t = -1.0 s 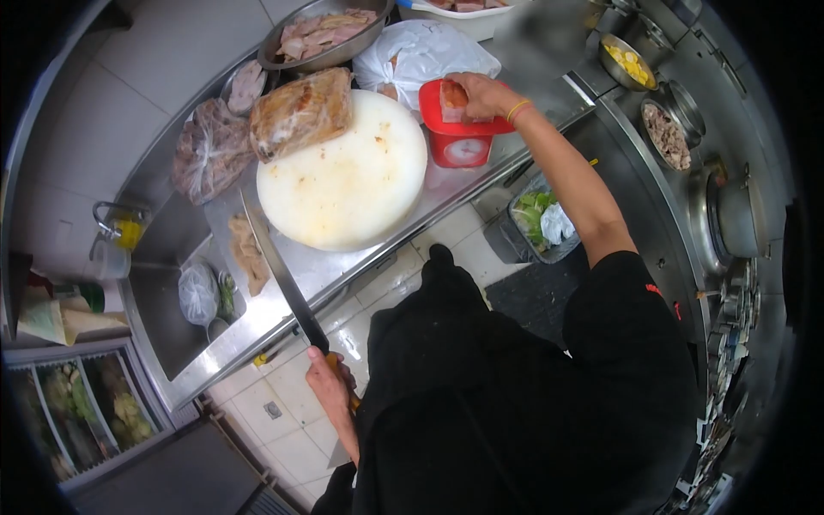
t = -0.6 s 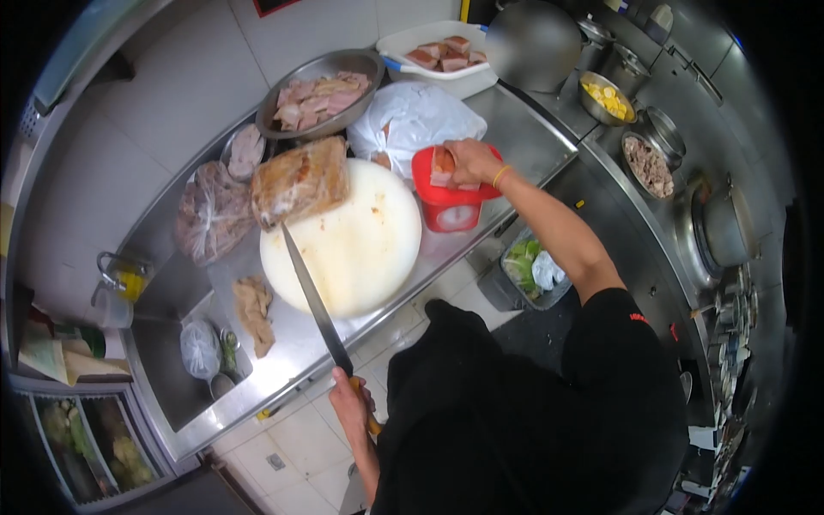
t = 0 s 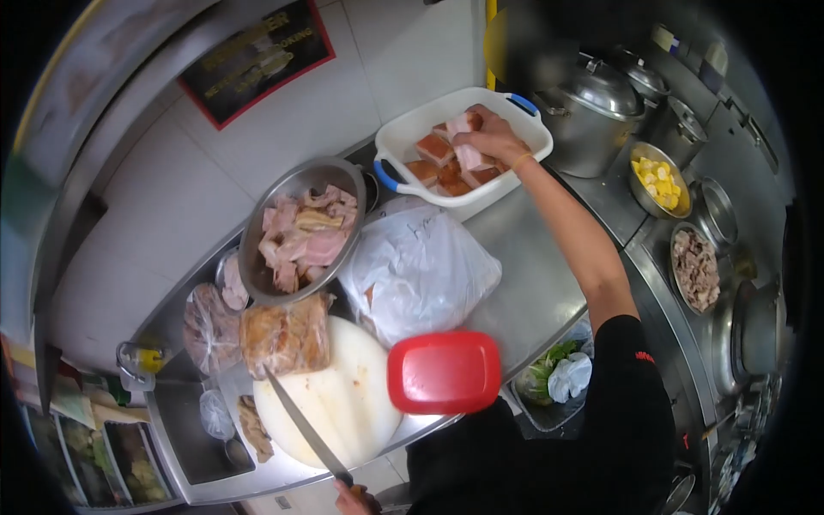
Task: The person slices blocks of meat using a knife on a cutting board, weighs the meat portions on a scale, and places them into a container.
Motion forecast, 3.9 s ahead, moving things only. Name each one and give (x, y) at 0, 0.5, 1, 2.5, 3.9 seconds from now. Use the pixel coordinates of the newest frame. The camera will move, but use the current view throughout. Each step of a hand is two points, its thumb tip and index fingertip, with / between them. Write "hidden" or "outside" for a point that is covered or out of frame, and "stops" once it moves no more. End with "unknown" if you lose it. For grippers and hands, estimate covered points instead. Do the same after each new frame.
long knife with yellow handle: (315, 442) (339, 444) (334, 448) (346, 452) (345, 413)
block of pork belly with brown skin: (466, 142) (444, 192) hidden hidden hidden
left hand: (344, 482)/(363, 495) (384, 481)/(400, 489) (372, 486)/(400, 495) (367, 485)/(388, 499) (362, 444)/(355, 467)
right hand: (457, 141)/(467, 115) (446, 183)/(452, 165) (433, 189)/(431, 167) (391, 269)/(387, 253) (385, 239)/(401, 242)

